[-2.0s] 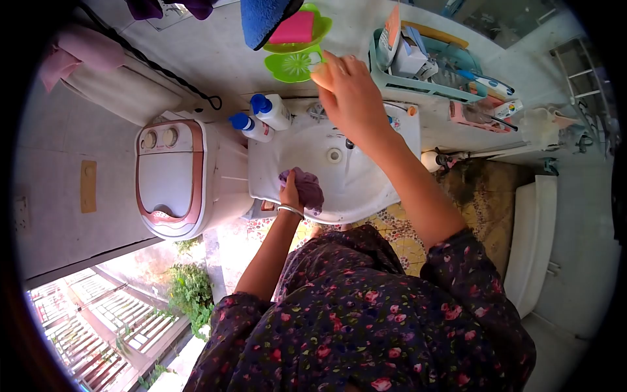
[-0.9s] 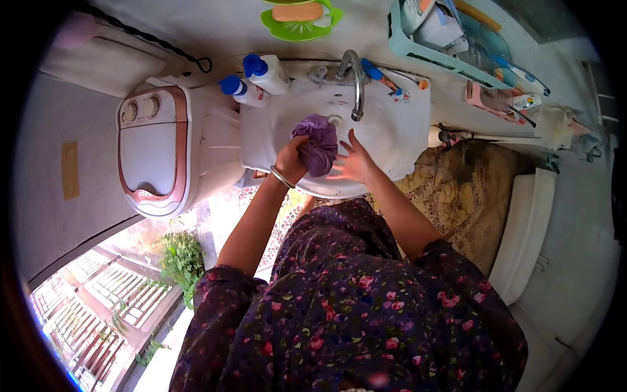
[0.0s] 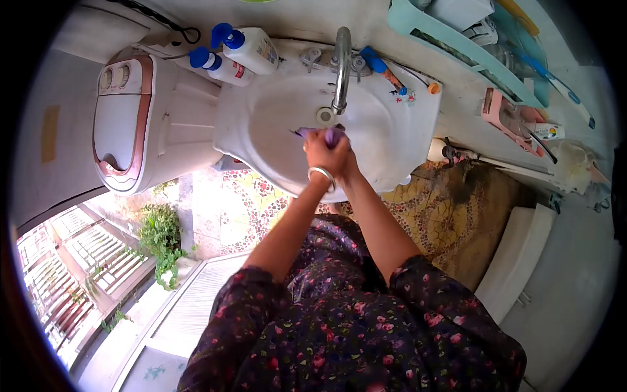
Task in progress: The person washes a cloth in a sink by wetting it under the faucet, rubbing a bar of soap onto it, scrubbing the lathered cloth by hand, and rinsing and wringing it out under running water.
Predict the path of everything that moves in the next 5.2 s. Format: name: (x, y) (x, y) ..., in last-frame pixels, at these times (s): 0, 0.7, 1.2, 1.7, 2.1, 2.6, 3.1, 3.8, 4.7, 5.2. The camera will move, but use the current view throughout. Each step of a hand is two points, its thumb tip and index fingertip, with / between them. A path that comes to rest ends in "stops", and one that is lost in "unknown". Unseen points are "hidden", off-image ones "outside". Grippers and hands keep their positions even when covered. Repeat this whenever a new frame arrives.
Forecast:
purple cloth: (323, 137) (323, 151) (332, 130) (335, 159) (326, 160) (344, 132) (338, 143) (328, 145) (332, 143) (323, 141)
left hand: (345, 139)/(334, 137) (307, 127)/(304, 136) (312, 130)/(302, 116) (324, 115)/(318, 126) (328, 110)/(320, 123) (350, 137)/(342, 131) (348, 141)/(341, 138) (325, 115)/(319, 119) (331, 116)/(325, 119) (312, 107)/(306, 111)
right hand: (334, 135)/(321, 134) (346, 136)/(329, 141) (346, 143)/(353, 140) (338, 133)/(329, 133) (335, 135)/(324, 142) (357, 115)/(347, 122) (345, 126)/(334, 132) (344, 130)/(331, 131) (334, 126)/(324, 125) (335, 127)/(326, 131)

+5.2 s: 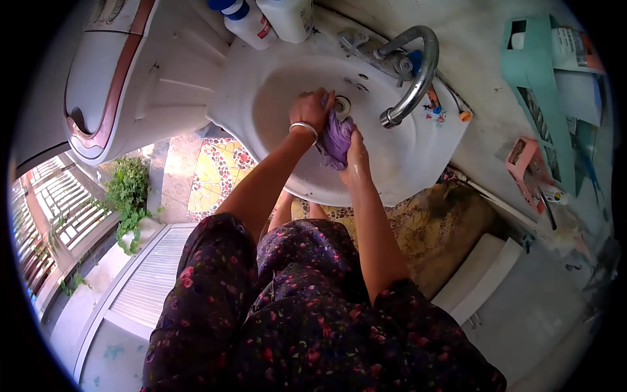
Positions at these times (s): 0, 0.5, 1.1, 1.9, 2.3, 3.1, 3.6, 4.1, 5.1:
purple cloth: (336, 137) (369, 130) (349, 139) (343, 136) (339, 146) (349, 125) (346, 129) (347, 131) (339, 139)
left hand: (335, 96)/(325, 97) (376, 152)/(372, 147) (351, 106)/(344, 109) (349, 105)/(341, 105) (345, 102)/(337, 105) (357, 144)/(350, 138) (353, 144)/(345, 144) (331, 99)/(322, 86) (345, 99)/(330, 102)
right hand: (356, 126)/(341, 125) (372, 116)/(354, 120) (358, 122)/(342, 120) (356, 123)/(344, 118) (349, 129)/(337, 124) (365, 110)/(342, 117) (362, 122)/(351, 120) (371, 133)/(363, 138) (355, 127)/(342, 123)

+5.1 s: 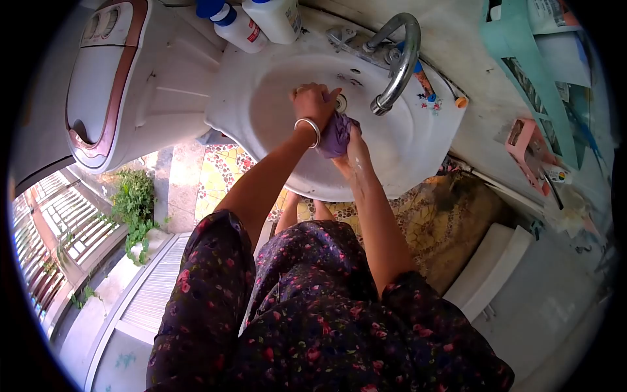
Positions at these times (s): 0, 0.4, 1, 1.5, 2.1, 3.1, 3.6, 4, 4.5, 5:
purple cloth: (336, 134) (347, 117) (351, 135) (338, 109) (342, 134) (340, 120) (351, 119) (355, 128) (340, 124) (346, 125)
left hand: (339, 94)/(325, 98) (354, 129)/(347, 120) (362, 134)/(352, 133) (312, 112)/(320, 94) (335, 104)/(332, 109) (327, 86)/(311, 82) (360, 120)/(351, 121) (372, 136)/(363, 137) (326, 123)/(308, 110) (343, 133)/(328, 130)
right hand: (351, 121)/(338, 118) (356, 104)/(356, 104) (354, 122)/(340, 123) (359, 131)/(368, 130) (340, 122)/(332, 121) (364, 119)/(364, 121) (352, 114)/(340, 114) (354, 123)/(338, 122) (401, 69)/(375, 74) (400, 65)/(404, 78)

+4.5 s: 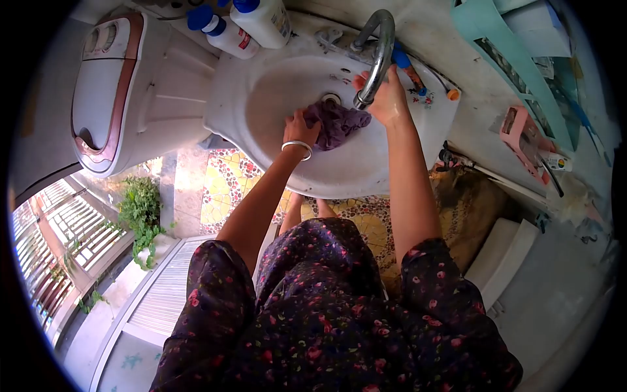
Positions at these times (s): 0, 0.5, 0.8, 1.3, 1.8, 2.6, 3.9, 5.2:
purple cloth: (334, 122) (340, 124) (341, 121) (333, 119) (343, 121) (342, 123) (345, 126) (335, 135)
left hand: (320, 123)/(303, 111) (336, 132)/(323, 129) (343, 131)/(333, 121) (365, 134)/(356, 128) (364, 137)/(358, 133) (364, 134)/(355, 126) (364, 135)/(347, 116) (340, 97)/(328, 101)
right hand: (389, 65)/(364, 72) (387, 61)/(392, 74) (368, 104)/(351, 116) (347, 116)/(333, 110) (354, 129)/(341, 126) (356, 111)/(341, 116) (371, 108)/(342, 109) (350, 119)/(337, 117)

